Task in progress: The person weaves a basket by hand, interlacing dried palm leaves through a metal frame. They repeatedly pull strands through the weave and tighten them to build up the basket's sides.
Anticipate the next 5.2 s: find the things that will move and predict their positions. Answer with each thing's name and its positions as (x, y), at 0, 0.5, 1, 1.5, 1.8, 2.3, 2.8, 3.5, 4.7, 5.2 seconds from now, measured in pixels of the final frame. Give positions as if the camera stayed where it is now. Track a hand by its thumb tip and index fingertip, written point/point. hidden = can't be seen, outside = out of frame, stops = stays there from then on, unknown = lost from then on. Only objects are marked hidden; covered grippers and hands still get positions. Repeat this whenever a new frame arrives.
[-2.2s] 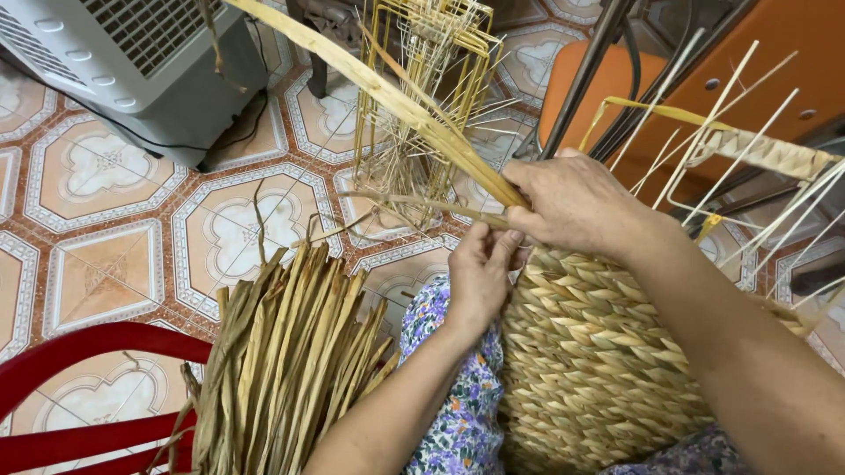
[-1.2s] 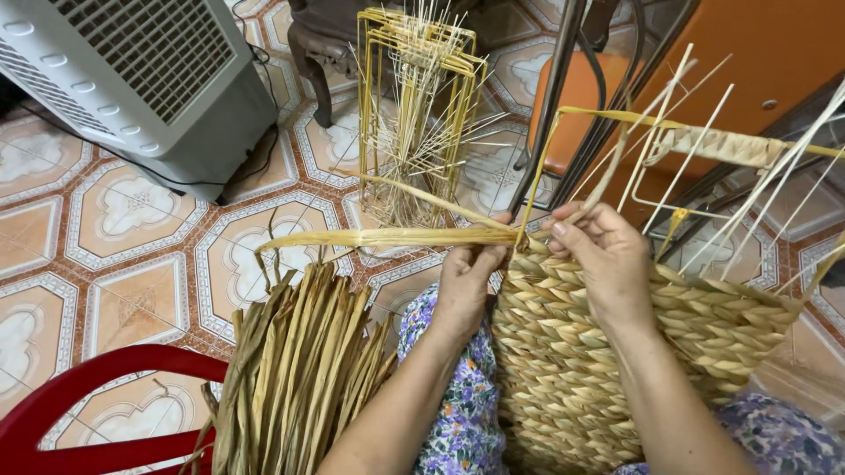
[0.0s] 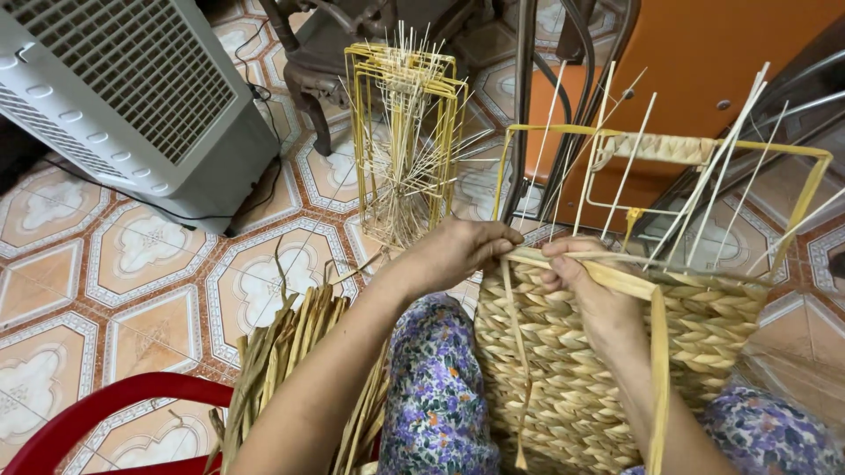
wide dried palm leaf strand: (640, 288) (654, 249) (524, 266) (739, 346) (715, 339) (719, 317) (564, 288) (614, 323) (586, 248) (662, 180)
thin dried palm leaf strand: (519, 336) (510, 335) (475, 338) (506, 336) (502, 336) (636, 224) (590, 207) (570, 257) hidden (586, 296)
left hand: (509, 242)/(517, 232) (514, 247)/(509, 239) (516, 226)/(516, 225) (511, 240)/(527, 236) (518, 233)/(529, 223) (533, 236)/(538, 238) (534, 228)/(528, 230) (518, 227)/(521, 208) (560, 257)/(550, 258) (544, 231)/(547, 232)
right hand: (558, 258)/(551, 249) (587, 256)/(578, 237) (526, 266)/(523, 257) (577, 273)/(591, 269) (563, 281)/(571, 255) (594, 231)/(578, 233) (550, 240)/(552, 237) (579, 268)/(593, 254) (615, 252)/(618, 244) (598, 236)/(591, 237)

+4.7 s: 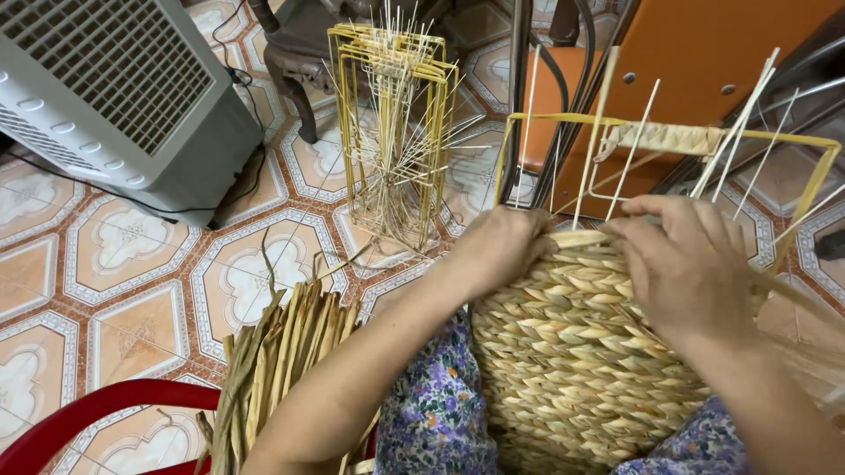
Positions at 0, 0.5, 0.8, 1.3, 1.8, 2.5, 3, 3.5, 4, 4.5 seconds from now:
wide dried palm leaf strand: (581, 240) (658, 167) (591, 255) (588, 254) (655, 282) (729, 343) (604, 314) (614, 306) (616, 261) (708, 209)
thin dried palm leaf strand: hidden (582, 290) (579, 325) (579, 328) (552, 282) (666, 226) (602, 249) (603, 258) (633, 311) (614, 311)
left hand: (554, 250)/(543, 251) (537, 224)/(540, 225) (553, 239)/(551, 239) (500, 231)/(511, 216) (548, 224)/(548, 223) (564, 246)/(558, 242) (569, 244)/(571, 243) (552, 236)/(552, 219) (575, 250)/(576, 249) (581, 251)/(575, 239)
right hand: (611, 245)/(613, 236) (593, 227)/(586, 229) (601, 267)/(612, 236) (609, 274)/(635, 253) (577, 302)/(566, 277) (578, 256)/(588, 225) (614, 267)/(621, 242) (625, 268)/(635, 260) (633, 287)/(630, 266) (623, 240)/(616, 226)

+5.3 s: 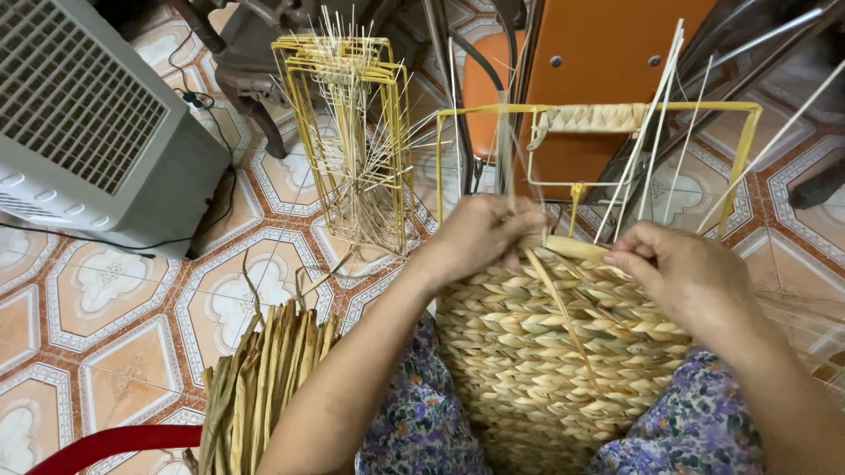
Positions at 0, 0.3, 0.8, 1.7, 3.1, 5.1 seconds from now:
woven basket on a yellow metal frame: (565, 310) (559, 314) (568, 318) (572, 313) (555, 324) (530, 303)
wide dried palm leaf strand: (581, 249) (578, 254) (592, 260) (606, 275) (600, 283) (603, 289)
thin dried palm leaf strand: (561, 310) (562, 327) (592, 222) (575, 237) (597, 244) hidden
left hand: (542, 230)/(546, 233) (535, 246)/(533, 221) (567, 243)/(555, 241) (562, 229)/(562, 226) (449, 231)/(468, 234) (348, 346)/(357, 355)
right hand: (614, 264)/(627, 267) (575, 291)/(609, 268) (604, 243)/(615, 232) (579, 228)/(578, 211) (624, 253)/(631, 245) (611, 308)/(603, 276)

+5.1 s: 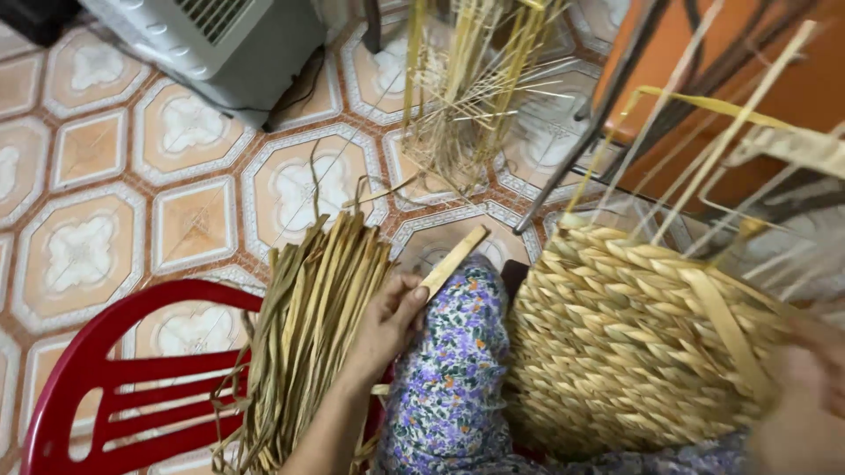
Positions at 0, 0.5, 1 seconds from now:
woven basket on a yellow metal frame: (634, 317) (687, 329) (682, 339)
long flat dried palm leaf strand: (449, 264) (805, 403) outside
left hand: (422, 293)/(427, 304) (602, 369)/(606, 360) (709, 270)/(701, 258)
right hand: (730, 356)/(733, 318) outside unknown

